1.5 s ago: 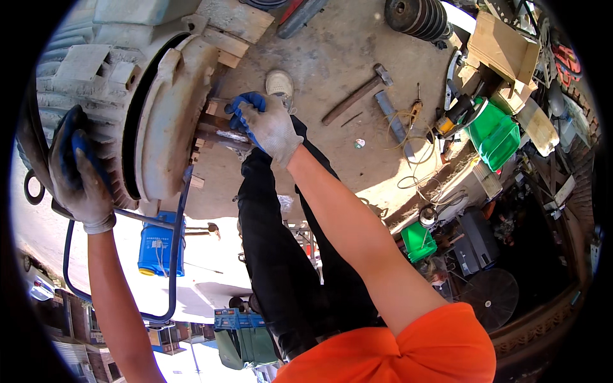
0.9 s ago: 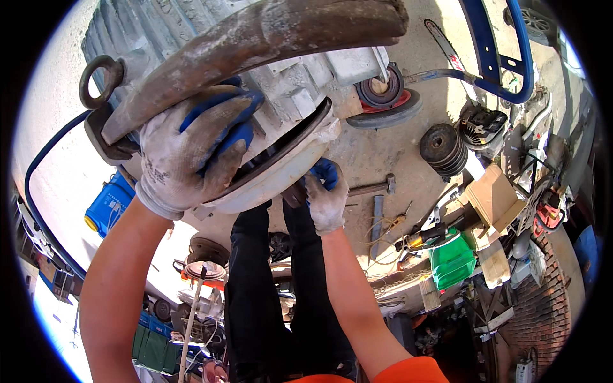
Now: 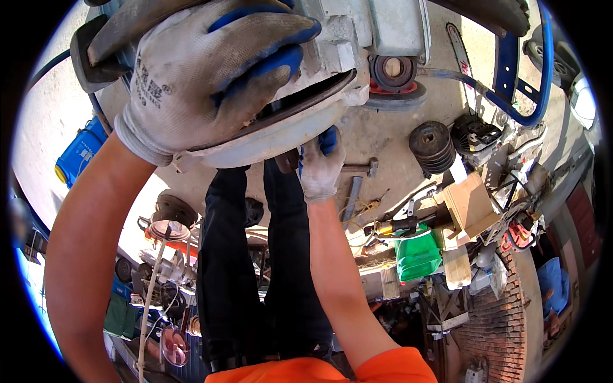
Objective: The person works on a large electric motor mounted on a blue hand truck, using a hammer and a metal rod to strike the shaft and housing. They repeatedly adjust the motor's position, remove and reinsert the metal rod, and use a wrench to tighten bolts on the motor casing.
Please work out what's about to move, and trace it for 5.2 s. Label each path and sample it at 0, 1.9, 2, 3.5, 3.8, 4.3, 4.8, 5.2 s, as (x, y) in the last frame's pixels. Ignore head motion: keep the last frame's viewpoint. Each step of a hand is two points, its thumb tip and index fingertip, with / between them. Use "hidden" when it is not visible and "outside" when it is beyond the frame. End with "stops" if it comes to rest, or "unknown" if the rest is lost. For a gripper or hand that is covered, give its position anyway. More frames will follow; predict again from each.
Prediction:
left hand: (270, 60)/(297, 16) (287, 63)/(302, 23) (286, 63)/(302, 23) (266, 67)/(293, 25) (262, 99)/(288, 49) (201, 146)/(209, 127) (177, 135)/(202, 115) (174, 130)/(192, 113)
right hand: (308, 129)/(307, 124) (312, 127)/(310, 118) (311, 126)/(310, 118) (288, 142)/(296, 128) (284, 146)/(295, 134) (273, 157)/(285, 151) (249, 163)/(258, 153) (239, 160)/(249, 152)

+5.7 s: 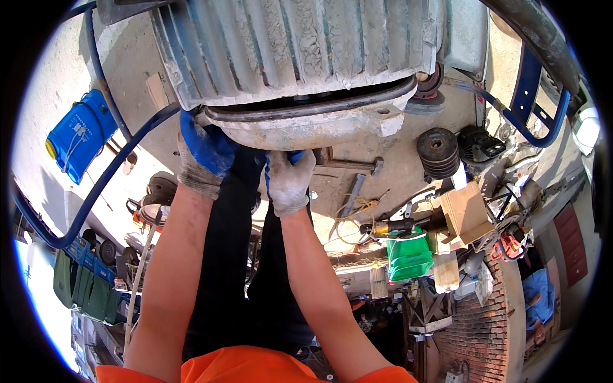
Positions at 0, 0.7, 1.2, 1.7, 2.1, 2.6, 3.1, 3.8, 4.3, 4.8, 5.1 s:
round gray motor end cover: (308, 126) (310, 112) (333, 97) stops
long dark-handled screwdriver: hidden hidden hidden hidden hidden hidden hidden hidden (417, 264) (423, 298) (478, 283)
left hand: (193, 100)/(215, 88) (188, 96)/(216, 85) (160, 106)/(184, 100) (211, 127)/(231, 107) (181, 115)/(183, 102) (157, 100)/(152, 99) (443, 131)/(421, 127) (436, 203)/(427, 187) (351, 243)/(328, 241) (386, 294)/(395, 283) (251, 181)/(250, 163)
right hand: (273, 139)/(273, 135) (335, 160)/(324, 153) (308, 185)/(302, 175) (313, 230)/(310, 221) (285, 240)/(279, 236) (289, 235)/(280, 230) (329, 260)/(324, 254) (410, 233)/(409, 235) (419, 262)/(418, 262) (444, 307)/(445, 299) (496, 298)/(496, 283)

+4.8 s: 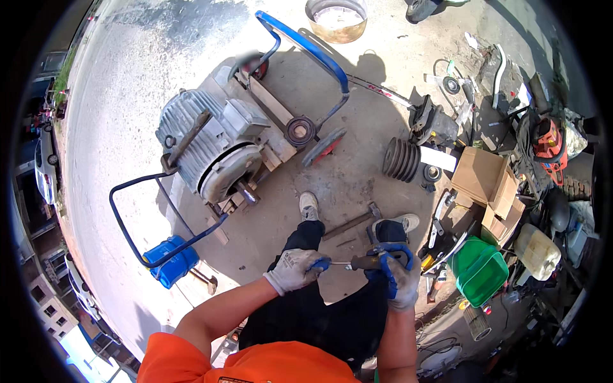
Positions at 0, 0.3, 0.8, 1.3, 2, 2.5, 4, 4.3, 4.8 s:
round gray motor end cover: (233, 174) (233, 174) (233, 174) (233, 174) (233, 174) (233, 174) (245, 194) stops
long dark-handled screwdriver: (362, 262) (333, 193) (242, 143) (230, 153) (242, 143) (253, 225) hidden hidden hidden
left hand: (319, 270)/(325, 258) (210, 211)/(216, 211) (199, 168)/(191, 175) (200, 171)/(191, 178) (198, 174)/(188, 179) (197, 184)/(191, 178) (203, 211)/(214, 210) stops
right hand: (387, 257)/(387, 249) (363, 182)/(360, 175) (250, 130)/(254, 123) (235, 150)/(236, 142) (245, 129)/(253, 123) (250, 205)/(250, 209) (243, 209)/(245, 208) stops

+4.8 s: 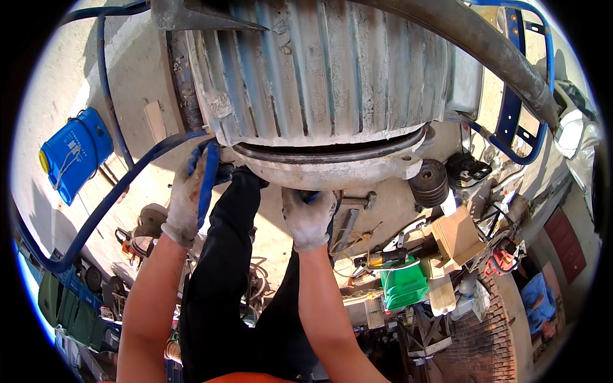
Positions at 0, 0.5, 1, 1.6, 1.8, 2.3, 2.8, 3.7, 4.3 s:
round gray motor end cover: (328, 169) (328, 170) (329, 172) (330, 160) (332, 162) (332, 165) (331, 168) (331, 169) (339, 150)
long dark-handled screwdriver: hidden hidden hidden (455, 254) (397, 196) (389, 167) (393, 168) (397, 170) (408, 184)
left hand: (199, 156)/(216, 143) (200, 159)/(215, 144) (200, 166)/(217, 154) (292, 176)/(295, 161) (293, 177)/(295, 160) (289, 179)/(294, 163) (304, 178)/(297, 164) (293, 182)/(295, 164) (264, 183)/(257, 176)
right hand: (289, 176)/(296, 170) (288, 177)/(299, 165) (299, 198)/(307, 186) (512, 254)/(515, 233) (484, 229)/(477, 211) (504, 211)/(465, 206) (520, 229)/(463, 227) (524, 257)/(456, 257) (545, 280)/(516, 258)

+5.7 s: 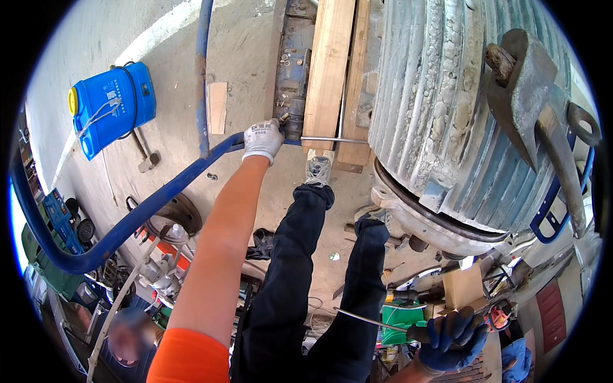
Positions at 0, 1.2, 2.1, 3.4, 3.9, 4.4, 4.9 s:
long dark-handled screwdriver: (407, 331) (431, 262) (415, 213) hidden hidden hidden hidden
left hand: (279, 132)/(274, 128) (508, 281)/(513, 253) (523, 190)/(527, 179) (509, 197)/(519, 187) stops
right hand: (488, 325)/(469, 334) (425, 279)/(427, 268) (412, 228)/(416, 216) (419, 217)/(423, 217) (422, 218)/(430, 213) stops

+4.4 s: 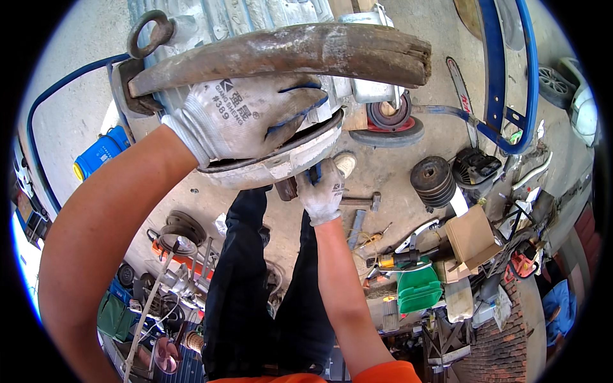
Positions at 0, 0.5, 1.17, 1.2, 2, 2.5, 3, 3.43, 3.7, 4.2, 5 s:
round gray motor end cover: (280, 163) (280, 163) (280, 163) (280, 163) (280, 163) (280, 163) (280, 163) (280, 163) (280, 163) (264, 162) (262, 169)
left hand: (289, 112)/(314, 91) (289, 113)/(315, 91) (293, 113)/(317, 89) (294, 113)/(318, 89) (305, 116)/(320, 89) (301, 113)/(320, 88) (299, 113)/(319, 89) (299, 115)/(321, 92) (299, 115)/(321, 86) (229, 192)/(237, 185) (261, 184)/(264, 173)
right hand: (301, 168)/(311, 163) (300, 170)/(309, 162) (307, 176)/(308, 170) (308, 174)/(308, 169) (303, 167)/(314, 158) (308, 166)/(316, 156) (306, 163)/(314, 152) (301, 166)/(310, 156) (301, 164)/(313, 158) (303, 158)/(313, 154) (313, 167)/(324, 153)

